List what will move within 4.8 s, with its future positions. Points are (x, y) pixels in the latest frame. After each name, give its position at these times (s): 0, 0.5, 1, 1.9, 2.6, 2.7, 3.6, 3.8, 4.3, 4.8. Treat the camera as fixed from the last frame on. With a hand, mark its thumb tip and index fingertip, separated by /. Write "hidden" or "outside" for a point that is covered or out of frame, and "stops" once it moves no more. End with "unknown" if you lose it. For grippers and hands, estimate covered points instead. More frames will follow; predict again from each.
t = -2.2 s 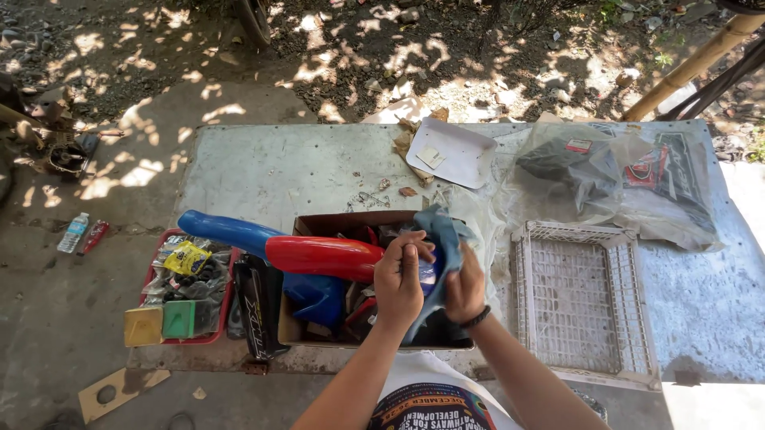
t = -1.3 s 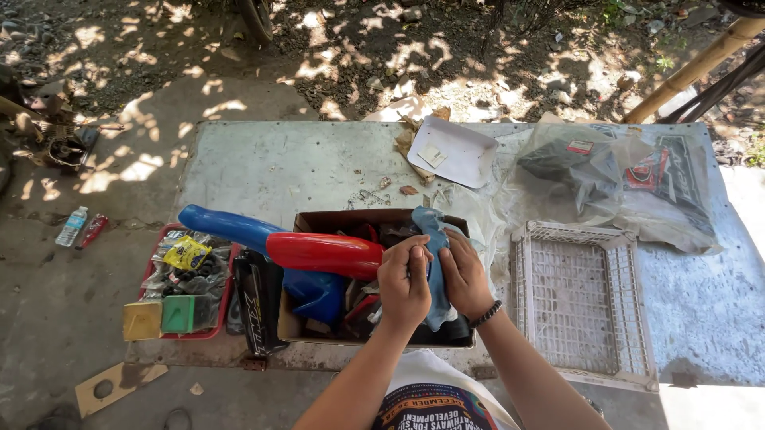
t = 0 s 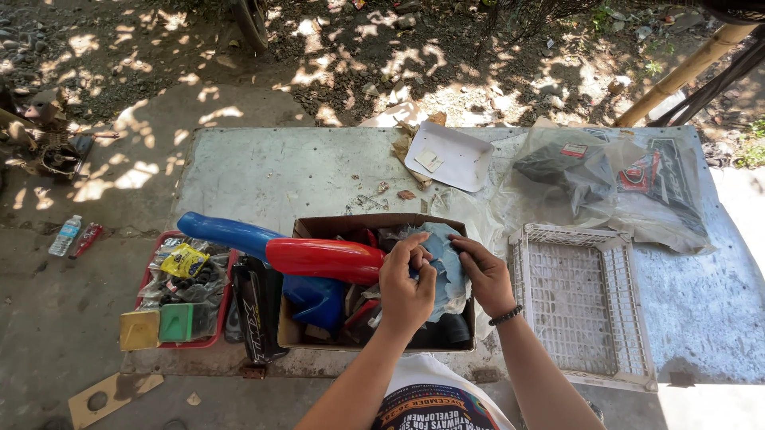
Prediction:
glossy dark blue plastic fender: (418, 270) (426, 268) (429, 260) (427, 260) (417, 272) (433, 279) (420, 270) stops
light blue-grey cloth: (443, 263) (445, 254) (444, 268) (448, 267) (447, 243) (435, 244) (437, 265) (435, 258) (433, 243) (428, 243)
left hand: (425, 261)/(430, 236) (450, 267)/(434, 232) (424, 263)/(429, 235) (427, 270)/(434, 239) (423, 267)/(431, 238) (422, 266)/(431, 240) (415, 269)/(421, 239) (414, 267)/(419, 239) (408, 265)/(411, 240) (405, 264)/(407, 239)
right hand: (461, 254)/(451, 242) (423, 289)/(438, 241) (428, 296)/(447, 244) (445, 282)/(457, 243) (436, 273)/(417, 242) (450, 267)/(426, 245) (417, 286)/(424, 239) (416, 285)/(416, 245) (428, 253)/(419, 235) (434, 246)/(434, 239)

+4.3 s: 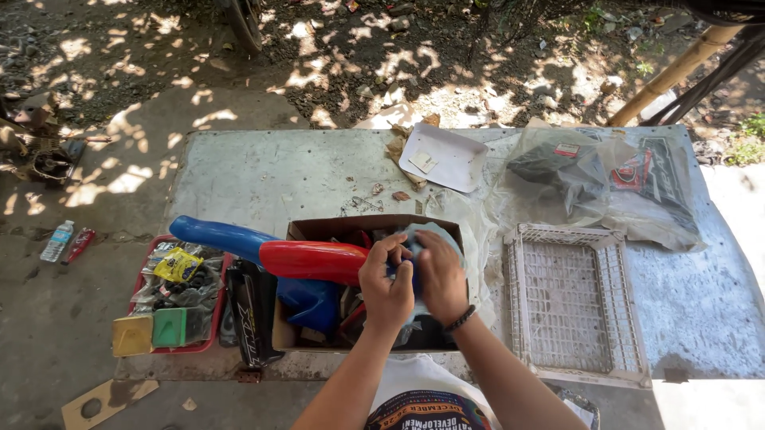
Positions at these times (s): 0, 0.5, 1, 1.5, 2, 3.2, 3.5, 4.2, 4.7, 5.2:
glossy dark blue plastic fender: (414, 269) (416, 271) (412, 281) (419, 285) (418, 278) (428, 293) (412, 284) (419, 297) (413, 278) (408, 272)
light blue-grey cloth: (430, 241) (425, 242) (417, 244) (429, 258) (427, 248) (424, 251) (430, 252) (443, 296) (429, 246) (422, 238)
left hand: (405, 264)/(408, 238) (402, 263)/(404, 237) (400, 263)/(402, 238) (406, 265)/(408, 238) (406, 266)/(408, 240) (421, 283)/(425, 257) (417, 284)/(420, 252) (406, 273)/(405, 247) (394, 268)/(387, 244) (394, 250)/(397, 238)
right hand: (425, 252)/(415, 234) (431, 245)/(431, 237) (421, 249)/(413, 236) (440, 257)/(431, 241) (433, 254)/(422, 237) (432, 252)/(417, 261) (429, 264)/(406, 269) (399, 244)/(412, 270) (436, 241)/(425, 228) (421, 256)/(419, 232)

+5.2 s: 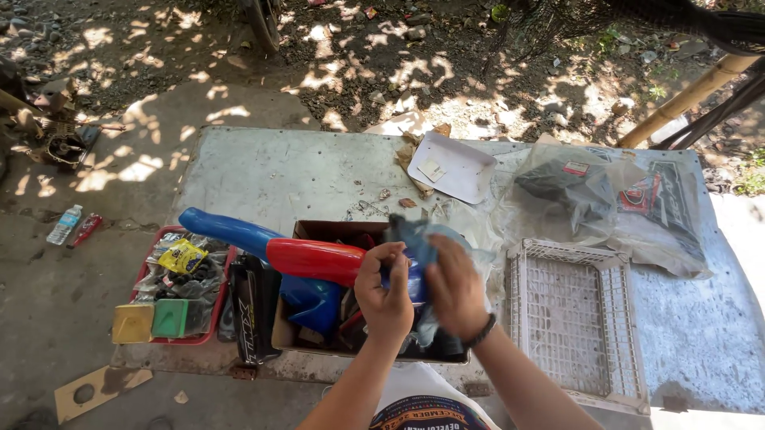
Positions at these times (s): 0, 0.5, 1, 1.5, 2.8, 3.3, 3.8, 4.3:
glossy dark blue plastic fender: (415, 281) (431, 283) (434, 291) (425, 298) (426, 290) (427, 287) (435, 276) (421, 287)
light blue-grey cloth: (430, 248) (453, 253) (445, 248) (440, 256) (456, 251) (440, 253) (452, 246) (443, 248)
left hand: (402, 258)/(405, 247) (414, 267)/(416, 257) (421, 270)/(423, 262) (419, 267)/(423, 258) (420, 264)/(422, 255) (420, 264)/(420, 254) (404, 258)/(407, 251) (398, 253)/(400, 246)
right hand: (428, 265)/(427, 242) (454, 251)/(449, 242) (454, 272)/(448, 247) (434, 303)/(438, 263) (439, 299)/(438, 258) (433, 295)/(430, 262) (473, 259)/(460, 245) (411, 275)/(401, 247)

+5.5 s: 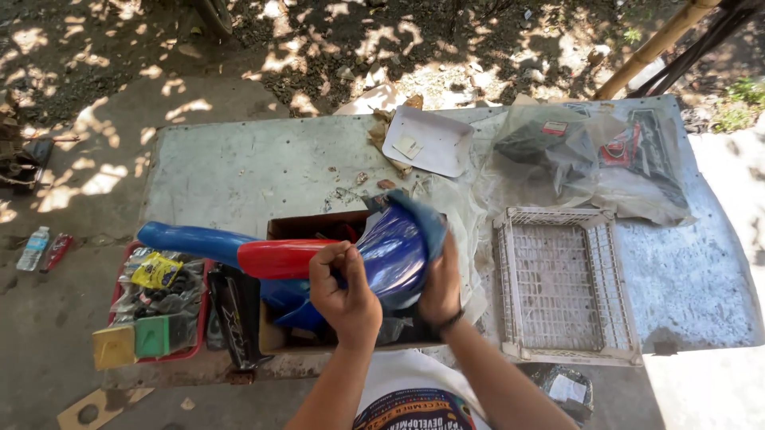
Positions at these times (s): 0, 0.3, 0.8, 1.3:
glossy dark blue plastic fender: (392, 253) (386, 256) (389, 270) (382, 248)
light blue-grey cloth: (427, 227) (413, 222) (405, 237) (429, 221)
left hand: (351, 250)/(348, 246) (358, 243)/(353, 236) (376, 245)/(373, 234) (328, 240)/(326, 229)
right hand: (427, 253)/(439, 218) (419, 264)/(410, 218) (400, 269)/(394, 239) (428, 223)/(427, 210)

